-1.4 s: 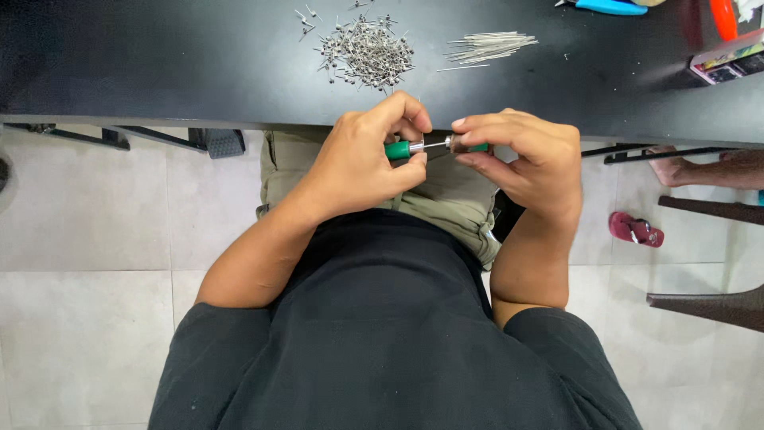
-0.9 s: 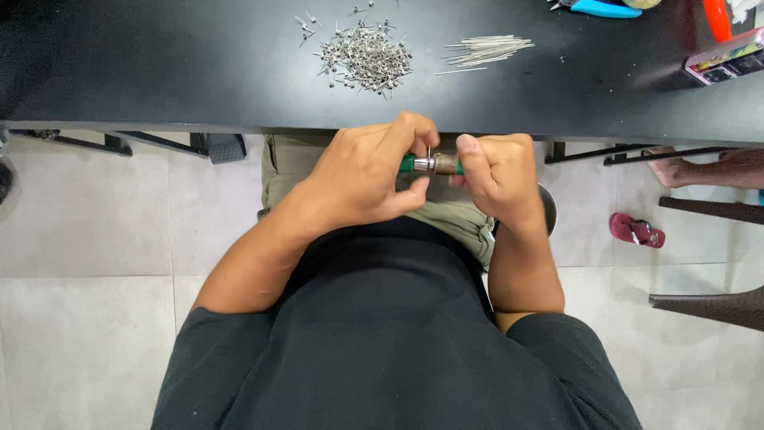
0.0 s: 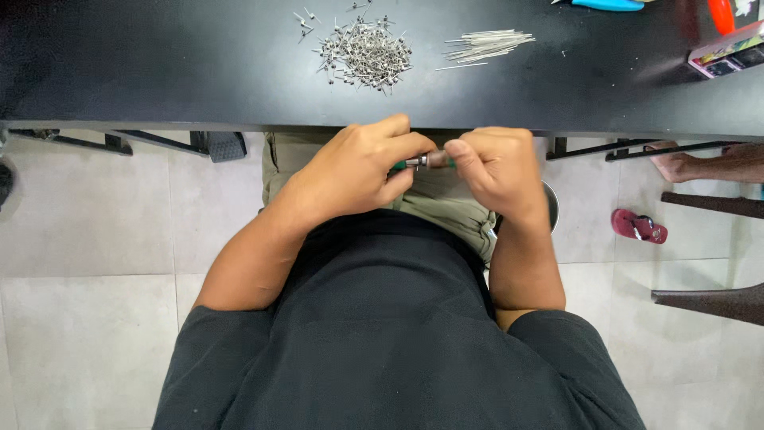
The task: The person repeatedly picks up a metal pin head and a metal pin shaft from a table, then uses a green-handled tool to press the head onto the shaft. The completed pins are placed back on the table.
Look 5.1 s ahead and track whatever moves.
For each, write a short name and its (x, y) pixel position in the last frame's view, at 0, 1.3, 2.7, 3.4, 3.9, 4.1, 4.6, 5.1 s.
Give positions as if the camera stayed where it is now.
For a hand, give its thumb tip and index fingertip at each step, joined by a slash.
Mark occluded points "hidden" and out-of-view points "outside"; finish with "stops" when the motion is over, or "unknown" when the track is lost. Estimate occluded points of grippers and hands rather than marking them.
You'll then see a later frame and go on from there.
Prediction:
green-handled tool with thin metal rod: (401, 165) (329, 84) (401, 170) (400, 166) (404, 169) (407, 171) (404, 165) (399, 152)
green-handled tool with brown metal socket: (446, 159) hidden (486, 136) (447, 165) (447, 164) (449, 166) (447, 162) (477, 137)
thin metal pin: hidden hidden (431, 167) (424, 161) (424, 177) (428, 167) (423, 167) (422, 148)
left hand: (408, 167)/(426, 153) (370, 69)/(353, 40) (423, 178)/(442, 164) (416, 177)/(428, 155) (412, 169)/(429, 155) (412, 167)/(425, 159) (412, 167)/(413, 163) (415, 172)/(438, 91)
right hand: (448, 138)/(457, 175) (503, 59)/(506, 43) (445, 150)/(448, 121) (452, 169)/(448, 179) (438, 172)/(440, 163) (450, 141)/(463, 186) (441, 179)/(437, 156) (469, 145)/(464, 124)

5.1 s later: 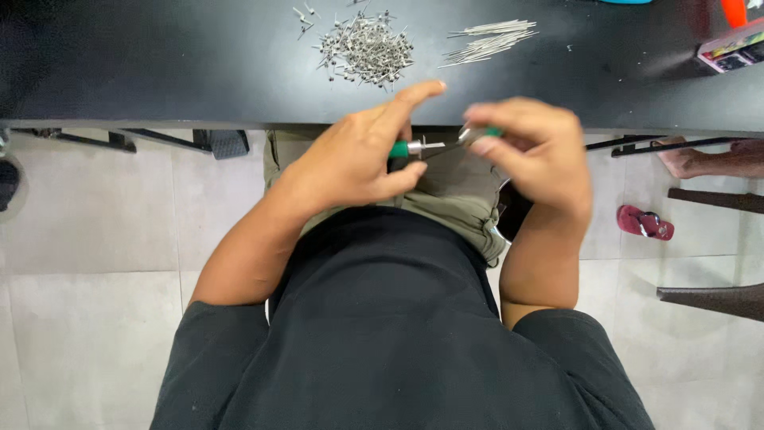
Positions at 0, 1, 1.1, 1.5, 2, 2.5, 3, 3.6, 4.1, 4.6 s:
green-handled tool with thin metal rod: (400, 149) (394, 149) (392, 151) (411, 164) (395, 152) (398, 161) (411, 160) (417, 161) (406, 157) (328, 71)
green-handled tool with brown metal socket: (480, 134) hidden hidden hidden (471, 134) (446, 158) (447, 158) (451, 160) (448, 155) hidden
thin metal pin: hidden hidden hidden (441, 152) (422, 141) (425, 154) (422, 168) (432, 159) (428, 153) hidden
left hand: (416, 170)/(439, 86) (419, 147)/(427, 131) (420, 147)/(427, 134) (423, 167)/(445, 142) (415, 161)/(425, 132) (417, 170)/(426, 149) (410, 156)/(417, 151) (409, 152)/(433, 145) (409, 162)/(444, 103) (369, 56)/(343, 24)
right hand: (472, 142)/(466, 121) (500, 37)/(498, 36) (505, 33)/(503, 38) (447, 136)/(454, 141) (466, 141)/(458, 108) (448, 164)/(448, 177) (442, 170)/(440, 157) (455, 134)/(458, 178) (449, 150)/(443, 149) (512, 58)/(513, 35)

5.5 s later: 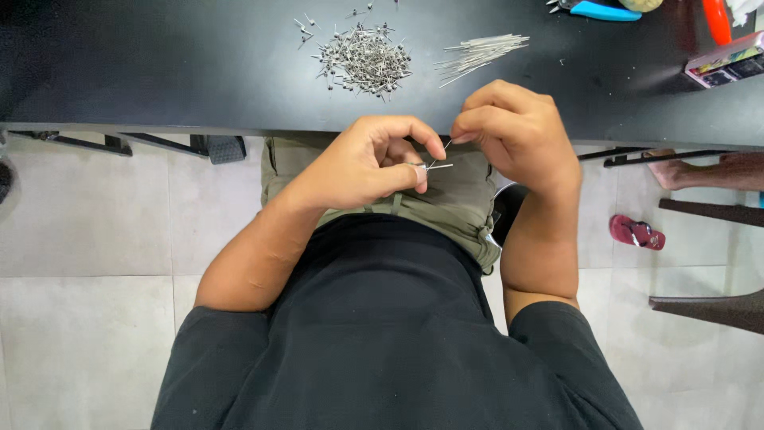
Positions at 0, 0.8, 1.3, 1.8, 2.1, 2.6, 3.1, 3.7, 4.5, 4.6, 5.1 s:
green-handled tool with thin metal rod: (408, 166) (396, 163) (404, 169) (400, 172) (401, 170) (400, 158) (348, 102) (395, 157) (397, 158) (398, 157) (407, 167)
green-handled tool with brown metal socket: hidden (442, 159) (441, 164) (444, 169) (442, 167) (471, 146) hidden hidden (475, 148) (469, 153) (452, 167)
thin metal pin: (443, 150) (422, 145) (417, 179) (420, 180) (420, 173) (422, 154) hidden hidden hidden hidden hidden
left hand: (424, 170)/(442, 158) (410, 172)/(421, 149) (405, 171)/(412, 164) (410, 176)/(424, 162) (406, 174)/(415, 166) (413, 178)/(440, 102) (387, 92)/(377, 57) (424, 159)/(432, 143) (421, 171)/(424, 138) (421, 173)/(424, 139) (422, 183)/(423, 147)
right hand: (463, 112)/(456, 133) (443, 164)/(444, 179) (440, 165)/(437, 146) (438, 178)/(436, 164) (437, 182)/(436, 161) (468, 153)/(463, 130) (498, 57)/(499, 51) (511, 40)/(508, 43) (464, 158)/(464, 130) (456, 159)/(459, 144) (460, 150)/(473, 183)

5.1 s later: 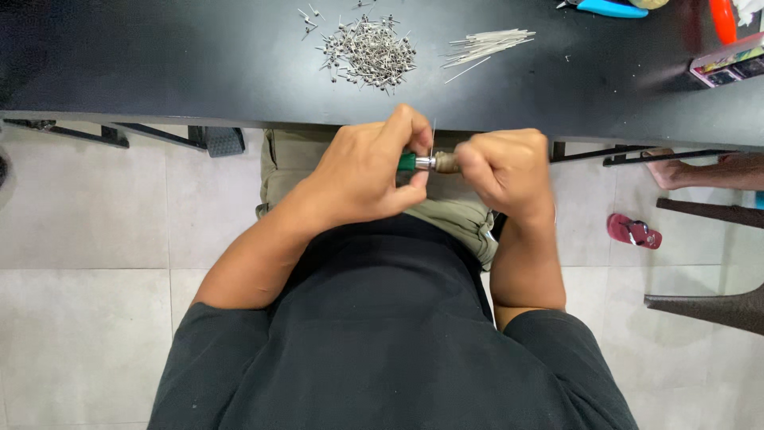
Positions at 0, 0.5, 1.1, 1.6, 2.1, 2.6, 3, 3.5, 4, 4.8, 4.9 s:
green-handled tool with thin metal rod: (407, 161) (404, 166) (401, 170) (399, 146) (352, 95) (396, 147) (412, 166) (398, 168) (394, 152) (408, 170) (404, 166)
green-handled tool with brown metal socket: (452, 162) (449, 166) (446, 170) (508, 116) hidden hidden hidden hidden (474, 146) (452, 168) (444, 160)
thin metal pin: (432, 147) (426, 165) (422, 175) (426, 138) hidden hidden hidden hidden hidden hidden hidden
thin metal pin: hidden hidden hidden hidden hidden hidden (448, 152) (432, 164) (420, 141) (429, 166) (421, 175)
left hand: (423, 178)/(424, 142) (414, 165)/(443, 134) (409, 175)/(417, 170) (420, 158)/(440, 95) (391, 86)/(381, 55) (424, 149)/(434, 133) (421, 169)/(445, 149) (424, 178)/(441, 163) (419, 159)/(425, 135) (415, 175)/(436, 154) (411, 170)/(416, 159)
right hand: (461, 145)/(473, 178) (455, 146)/(454, 181) (439, 179)/(435, 164) (491, 125)/(495, 92) (499, 43)/(496, 37) (509, 35)/(505, 37) (447, 137)/(459, 146) (432, 145)/(446, 156) (460, 155)/(466, 126) (452, 143)/(464, 186) (441, 175)/(438, 144)

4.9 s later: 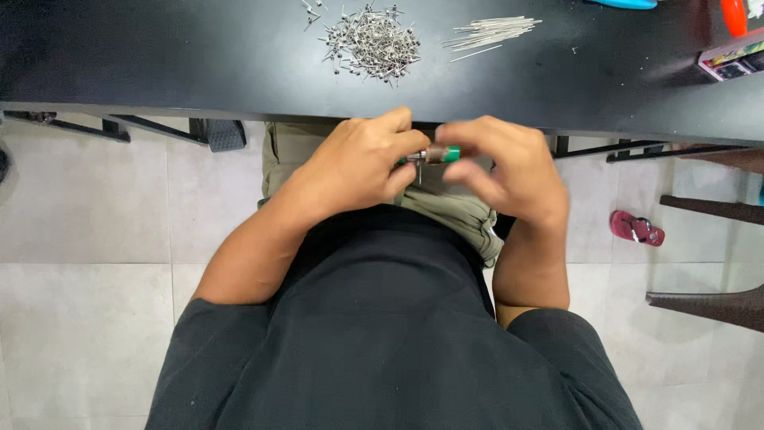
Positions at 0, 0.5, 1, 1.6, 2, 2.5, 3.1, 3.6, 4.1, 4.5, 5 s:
green-handled tool with thin metal rod: (403, 159) (403, 161) (412, 158) (335, 61) (387, 131) (419, 167) (403, 147) (414, 155) (416, 152) (415, 155) (407, 146)
green-handled tool with brown metal socket: (444, 153) (448, 158) (452, 159) (561, 50) (539, 73) (511, 102) (474, 141) (459, 158) (453, 150) (450, 153) (468, 141)
thin metal pin: (420, 168) (424, 169) (434, 158) hidden hidden hidden hidden hidden hidden hidden hidden
thin metal pin: hidden hidden hidden hidden hidden (445, 161) (427, 131) (435, 146) (431, 151) (426, 159) (430, 142)
left hand: (410, 163)/(416, 152) (413, 165)/(427, 151) (416, 160)/(450, 123) (375, 48)/(352, 12) (419, 131)/(427, 104) (432, 172)/(455, 156) (423, 157)/(429, 128) (428, 175)/(432, 132) (414, 152)/(430, 141) (411, 155)/(426, 145) (419, 167)/(448, 86)
right hand: (441, 167)/(438, 136) (442, 166)/(443, 157) (456, 139)/(457, 171) (522, 49)/(523, 28) (517, 21)/(516, 23) (450, 149)/(460, 148) (459, 147)/(466, 137) (469, 129)/(466, 175) (462, 129)/(466, 167) (463, 130)/(449, 144) (467, 147)/(459, 132)

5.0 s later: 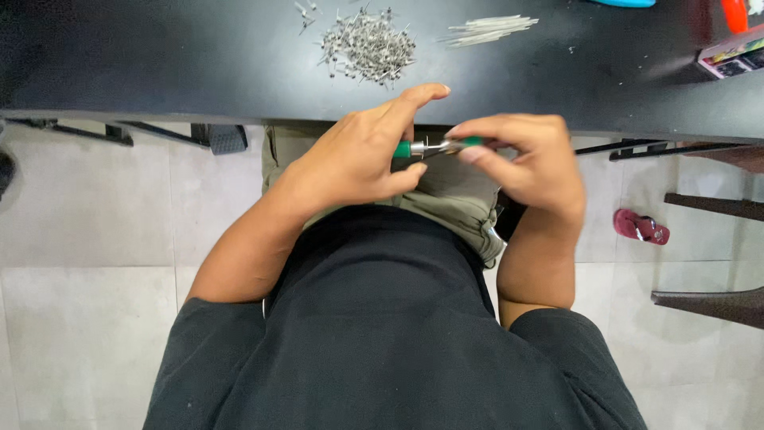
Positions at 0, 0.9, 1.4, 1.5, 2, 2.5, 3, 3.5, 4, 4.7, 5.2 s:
green-handled tool with thin metal rod: (403, 149) (413, 153) (410, 164) (406, 163) (399, 155) (406, 166) (403, 162) (405, 161) (386, 115) (417, 153) (407, 162)
green-handled tool with brown metal socket: (464, 143) (549, 42) (507, 90) (498, 99) (456, 147) (451, 163) (447, 157) (449, 156) (549, 69) (524, 100) (503, 126)
thin metal pin: hidden hidden (441, 160) (436, 158) (425, 132) (428, 162) (422, 168) (426, 161) hidden hidden hidden
left hand: (415, 169)/(443, 89) (428, 151)/(441, 143) (432, 171)/(454, 154) (426, 169)/(447, 150) (420, 165)/(427, 138) (414, 169)/(430, 149) (410, 161)/(413, 157) (411, 165)/(442, 142) (411, 124)/(419, 52) (433, 153)/(445, 140) (430, 171)/(449, 157)
right hand: (463, 150)/(456, 134) (517, 28)/(518, 42) (448, 139)/(458, 140) (453, 128)/(450, 120) (456, 152)/(454, 159) (452, 135)/(458, 178) (438, 175)/(437, 150) (445, 159)/(446, 152) (534, 81)/(529, 37) (495, 66)/(489, 93) (454, 134)/(462, 115)

